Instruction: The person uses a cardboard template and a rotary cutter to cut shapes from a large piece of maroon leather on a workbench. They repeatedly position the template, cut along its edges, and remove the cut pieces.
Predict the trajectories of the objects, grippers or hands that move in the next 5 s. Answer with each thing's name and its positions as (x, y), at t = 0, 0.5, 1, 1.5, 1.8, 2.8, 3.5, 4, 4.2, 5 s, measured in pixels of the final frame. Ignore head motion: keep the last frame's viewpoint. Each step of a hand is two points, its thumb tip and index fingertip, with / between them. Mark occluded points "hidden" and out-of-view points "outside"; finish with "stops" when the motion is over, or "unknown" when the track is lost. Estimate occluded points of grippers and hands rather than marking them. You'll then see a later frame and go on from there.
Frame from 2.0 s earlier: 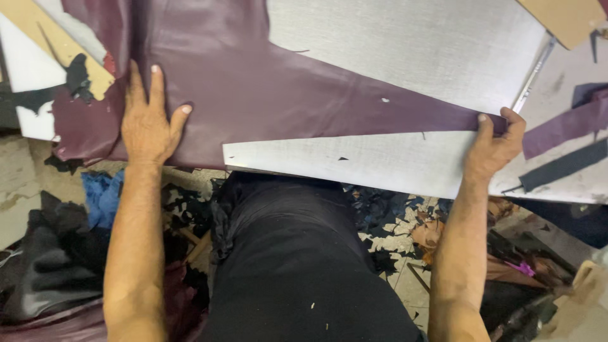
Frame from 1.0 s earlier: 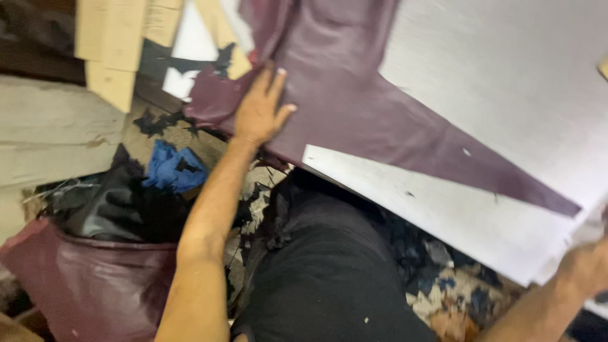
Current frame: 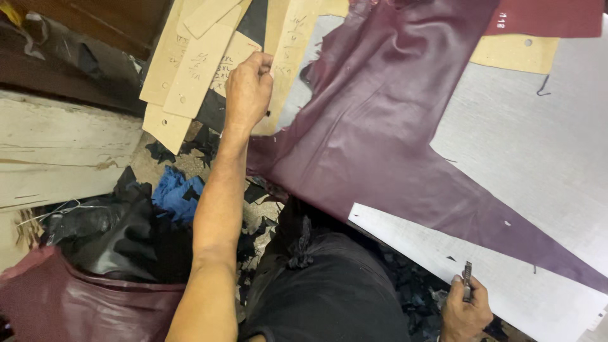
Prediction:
silver cutting knife: (467, 282) (476, 301) (494, 281) (483, 339) (462, 334) (517, 298) (488, 282) (490, 281) (490, 285) (493, 285)
long narrow cardboard template: (288, 57) (341, 152) (315, 186) (304, 217) (364, 206) (412, 235) (420, 225) stops
left hand: (269, 74)/(272, 61) (382, 193)/(384, 192) (358, 223)/(358, 209) (341, 250)/(342, 241) (346, 259)/(356, 234) (376, 244)/(375, 230) (354, 221)/(358, 208) (355, 220)/(355, 208) (355, 220)/(355, 208) (360, 225)/(358, 211)
right hand: (456, 276)/(464, 276) (456, 294)/(460, 284) (489, 286)/(494, 279) (455, 332)/(456, 322) (446, 327)/(444, 317) (507, 293)/(514, 274) (496, 284)/(500, 261) (494, 278)/(500, 262) (494, 277)/(501, 262) (499, 280)/(504, 264)

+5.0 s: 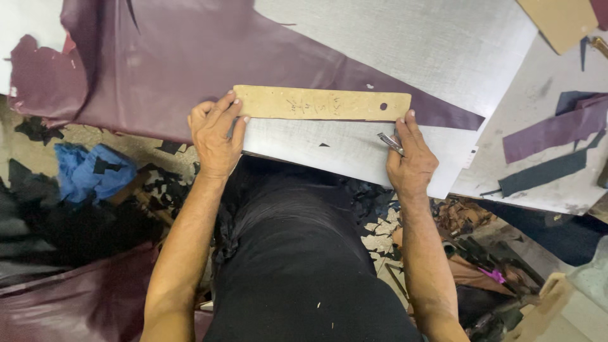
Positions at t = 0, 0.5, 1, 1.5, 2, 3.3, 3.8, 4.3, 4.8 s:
silver cutting knife: (390, 143) (452, 126) (357, 124) (265, 95) (414, 119) (362, 182) (268, 147) (266, 138) (257, 165)
long narrow cardboard template: (321, 104) (327, 115) (330, 117) (346, 120) (309, 126) (332, 126) (353, 126) (360, 122) (352, 126)
left hand: (248, 117)/(239, 100) (318, 177)/(310, 131) (319, 175)/(312, 128) (324, 175)/(318, 135) (305, 173)/(300, 137) (300, 128)/(316, 124) (309, 114)/(322, 116) (311, 106)/(320, 114) (306, 109)/(313, 113)
right hand: (398, 138)/(401, 119) (449, 144)/(460, 119) (359, 135)/(357, 113) (284, 113)/(262, 89) (421, 126)/(410, 115) (356, 198)/(361, 182) (266, 153)/(268, 132) (263, 144)/(266, 125) (259, 173)/(259, 153)

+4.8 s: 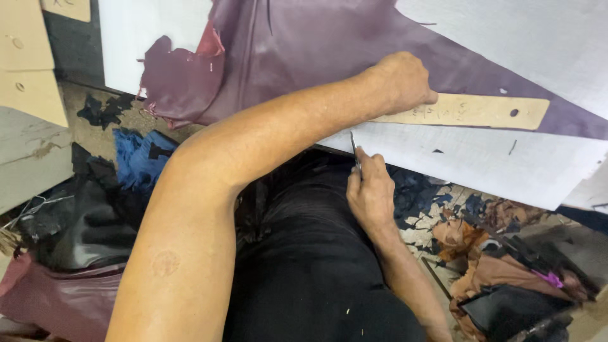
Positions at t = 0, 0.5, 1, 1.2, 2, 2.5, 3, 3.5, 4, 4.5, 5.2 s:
maroon leather piece with a long tapered tail: (328, 48) (328, 48) (328, 48) (328, 48) (361, 4) (348, 6) (346, 5) (304, 48) (282, 16) (296, 96) hidden
silver cutting knife: (355, 152) (518, 139) (513, 128) outside (581, 123) (566, 103) (582, 71) (525, 155) outside (448, 115) outside
long narrow cardboard template: (456, 110) (470, 84) outside stops
maroon leather strip: hidden hidden (412, 120) (474, 119) outside stops
left hand: (407, 90)/(412, 95) (409, 89)/(430, 68) (469, 114)/(487, 81) (464, 112)/(460, 108) (327, 39)/outside outside outside (190, 127)/(191, 119) (177, 84)/(176, 81) (192, 51)/(180, 44) unknown
right hand: (357, 160)/(358, 138) (493, 134)/(495, 132) (498, 124)/(505, 130) (587, 107)/(596, 111) (567, 125)/(573, 129) (540, 118)/(545, 117) (563, 88)/(575, 85) (524, 157)/(523, 161) outside (427, 126)/(429, 131) (593, 72)/(603, 76)

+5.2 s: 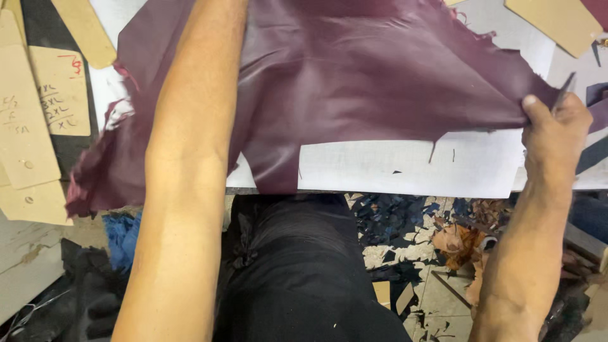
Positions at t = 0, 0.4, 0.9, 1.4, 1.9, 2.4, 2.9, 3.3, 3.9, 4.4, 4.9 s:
large maroon leather hide: (323, 71) (329, 88) (334, 82) (337, 78) (304, 96) (288, 102) (304, 117) (317, 110) (321, 99) (310, 87) (326, 67)
silver cutting knife: (564, 92) (550, 115) hidden hidden hidden (593, 104) stops
right hand: (527, 103)/(537, 104) (537, 130)/(556, 123) (471, 145)/(474, 151) (483, 155)/(483, 162) (488, 157)/(498, 161) (485, 155)/(487, 166) (373, 180)/(382, 151) (535, 88)/(577, 66) (557, 86)/(566, 84) (564, 75)/(576, 71) (563, 86)/(577, 85)

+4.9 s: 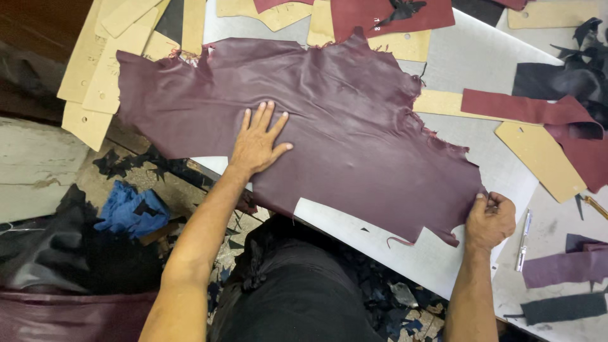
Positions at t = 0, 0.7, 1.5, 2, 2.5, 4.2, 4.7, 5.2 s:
large maroon leather hide: (309, 128) (282, 122) (280, 111) (285, 107) stops
wide cardboard template: (385, 40) hidden hidden (346, 18) (309, 4) hidden (275, 143) (330, 156)
left hand: (298, 150)/(291, 116) (280, 153)/(272, 115) (292, 64)/(289, 32) (291, 28)/(277, 0) outside unknown
right hand: (483, 198)/(493, 200) (411, 187)/(445, 174) (400, 176)/(434, 163) (393, 173)/(426, 160) (393, 179)/(423, 167) (419, 165)/(420, 161) (446, 182)/(450, 173) (386, 200)/(394, 188)

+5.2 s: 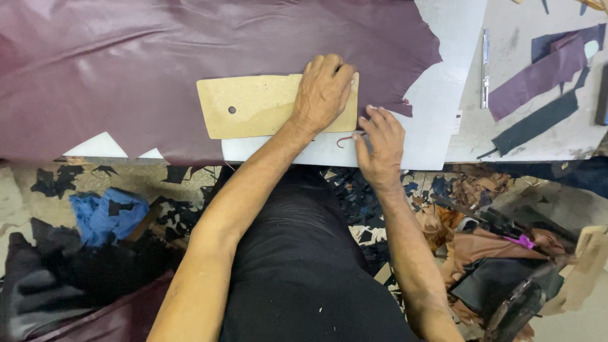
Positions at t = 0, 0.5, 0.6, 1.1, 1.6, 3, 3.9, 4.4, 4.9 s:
wide cardboard template: (275, 105) (280, 105) (284, 107) (280, 102) (280, 105) (253, 96) (299, 88) (269, 96) (269, 94)
left hand: (350, 78)/(351, 69) (177, 154)/(180, 146) (168, 160)/(168, 150) (232, 140)/(212, 124) (241, 139)/(221, 121) (235, 133)/(213, 115) (160, 146)/(151, 131) (226, 141)/(204, 119) (233, 134)/(208, 112)
right hand: (358, 136)/(363, 121) (341, 138)/(345, 124) (343, 139)/(347, 124) (349, 134)/(352, 117) (366, 128)/(372, 114) (305, 160)/(301, 150) (359, 121)/(361, 112) (339, 120)/(338, 110) (339, 119)/(340, 107)

